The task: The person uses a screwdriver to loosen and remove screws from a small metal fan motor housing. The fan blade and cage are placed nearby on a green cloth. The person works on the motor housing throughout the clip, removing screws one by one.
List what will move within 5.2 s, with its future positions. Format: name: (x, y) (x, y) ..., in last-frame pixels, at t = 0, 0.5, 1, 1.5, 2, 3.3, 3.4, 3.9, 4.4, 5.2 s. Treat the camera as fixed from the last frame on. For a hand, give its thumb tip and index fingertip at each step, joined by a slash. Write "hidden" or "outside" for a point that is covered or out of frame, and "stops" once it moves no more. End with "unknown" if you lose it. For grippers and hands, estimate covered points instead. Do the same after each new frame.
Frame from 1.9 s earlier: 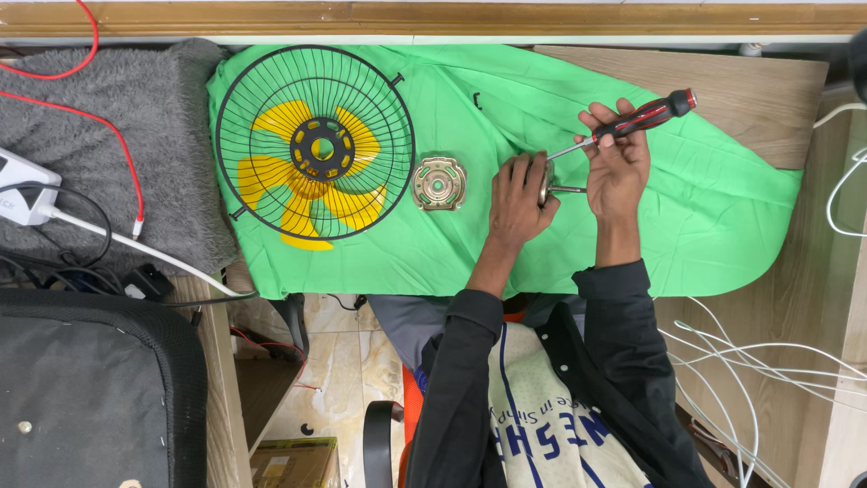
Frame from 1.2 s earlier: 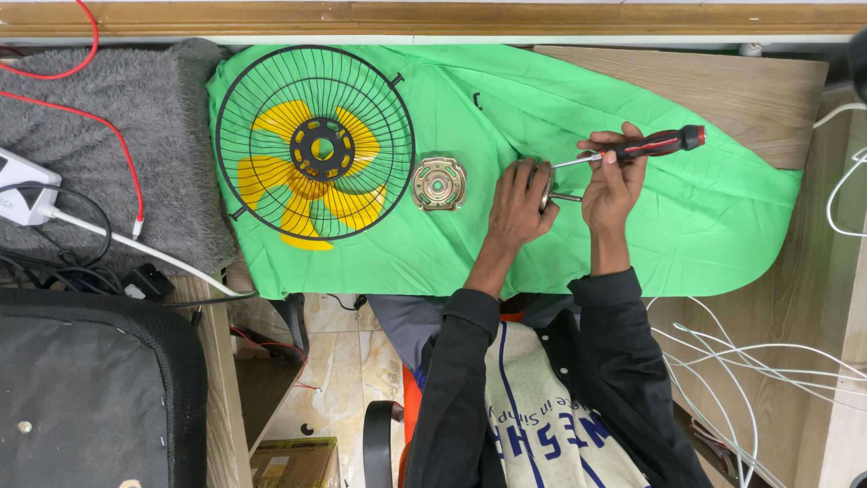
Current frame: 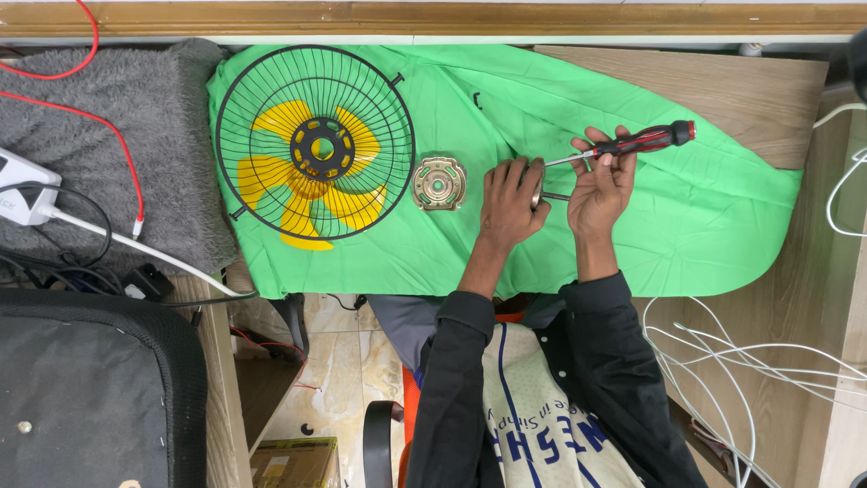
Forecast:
right hand: (606, 156)/(621, 129) (618, 152)/(613, 129) (612, 147)/(616, 126) (593, 152)/(610, 129) (596, 150)/(611, 131) (614, 161)/(628, 125) (603, 156)/(626, 122) (595, 156)/(622, 121) (602, 156)/(617, 117) (583, 159)/(613, 139)

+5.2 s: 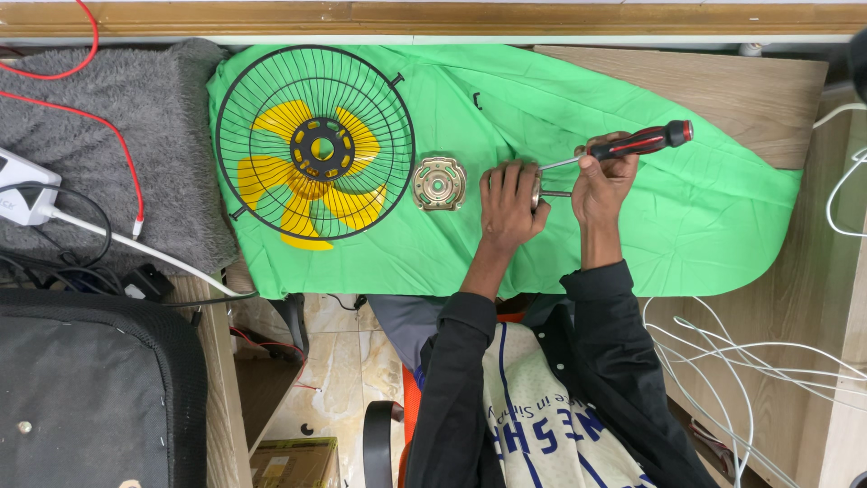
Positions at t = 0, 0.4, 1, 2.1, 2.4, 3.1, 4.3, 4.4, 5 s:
right hand: (583, 158)/(612, 138) (595, 146)/(615, 126) (603, 145)/(619, 126) (593, 139)/(618, 111) (602, 143)/(615, 115) (595, 142)/(612, 123) (591, 143)/(606, 122) (601, 153)/(609, 125) (595, 157)/(621, 117)

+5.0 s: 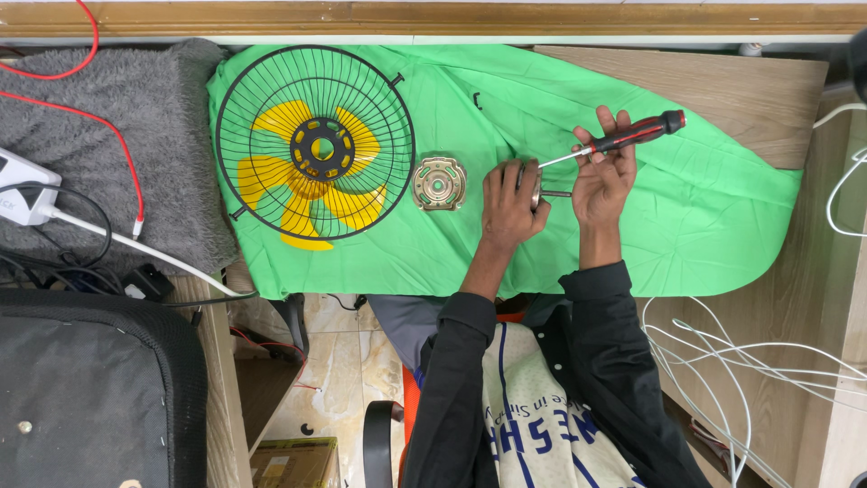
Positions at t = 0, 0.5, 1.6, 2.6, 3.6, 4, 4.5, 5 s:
right hand: (595, 156)/(621, 117) (592, 156)/(614, 120) (592, 138)/(608, 112) (599, 141)/(613, 113) (605, 137)/(616, 112) (612, 134)/(619, 119) (615, 134)/(619, 119) (628, 134)/(619, 122)

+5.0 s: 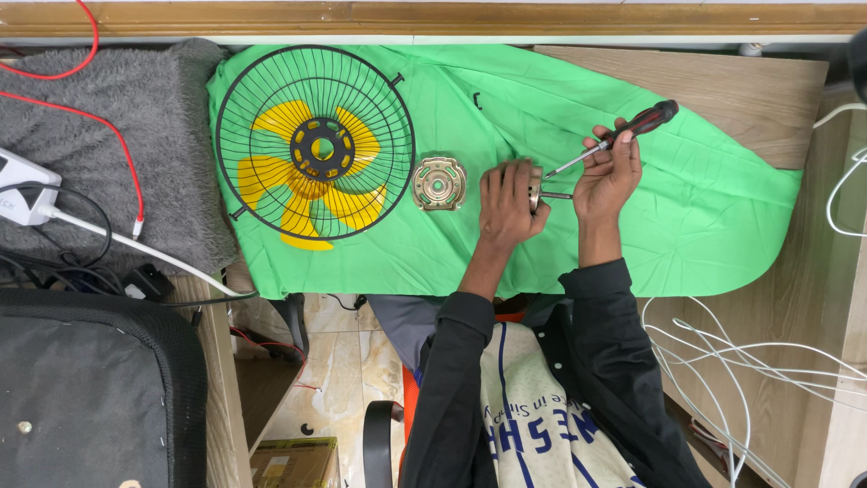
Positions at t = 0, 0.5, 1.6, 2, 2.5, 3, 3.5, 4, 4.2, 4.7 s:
red and black screwdriver: (615, 137) (615, 133) (617, 146) (617, 146) (616, 145) (612, 137) (615, 139) (608, 153) (609, 150) (610, 141)
right hand: (627, 134)/(619, 122) (615, 132)/(618, 119) (611, 147)/(620, 130) (608, 150)/(619, 130) (597, 149)/(613, 134) (607, 149)/(610, 114) (617, 145)/(628, 111) (619, 155)/(637, 127) (610, 157)/(645, 112) (640, 145)/(635, 116)

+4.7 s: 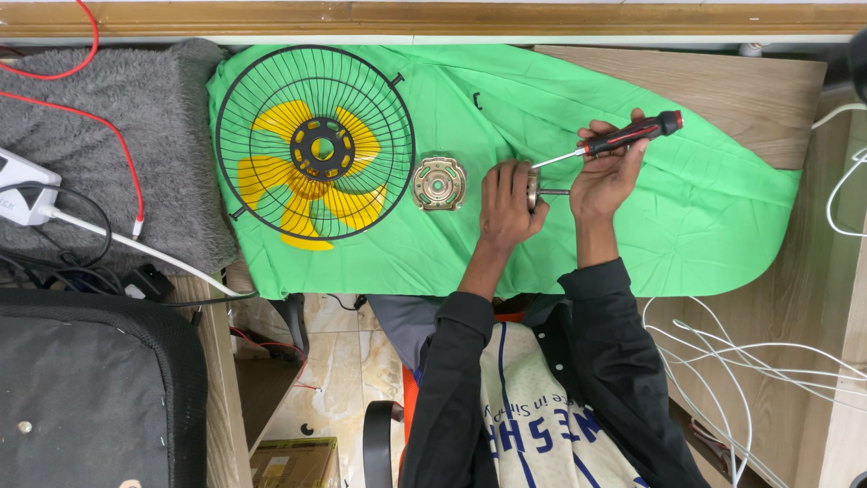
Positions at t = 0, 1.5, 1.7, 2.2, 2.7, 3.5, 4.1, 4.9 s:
right hand: (641, 145)/(636, 115) (594, 147)/(610, 138) (598, 148)/(610, 132) (586, 146)/(606, 137) (589, 140)/(604, 122) (603, 156)/(617, 126) (596, 155)/(610, 122) (588, 145)/(620, 112)

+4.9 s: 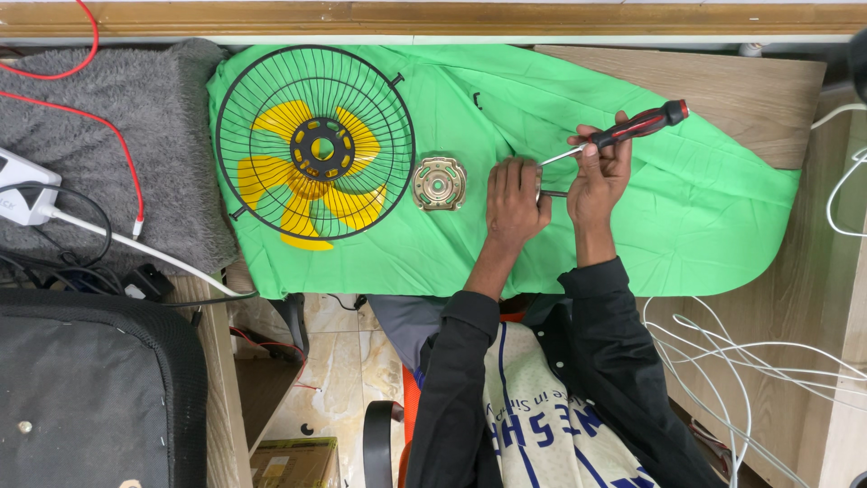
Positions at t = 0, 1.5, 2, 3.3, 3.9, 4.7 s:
red and black screwdriver: (618, 133) (597, 138) (639, 132) (625, 131) stops
right hand: (588, 144)/(620, 111) (580, 150)/(590, 129) (627, 145)/(634, 121) (607, 134)/(617, 118) (598, 136)/(612, 114) (615, 146)/(633, 114)

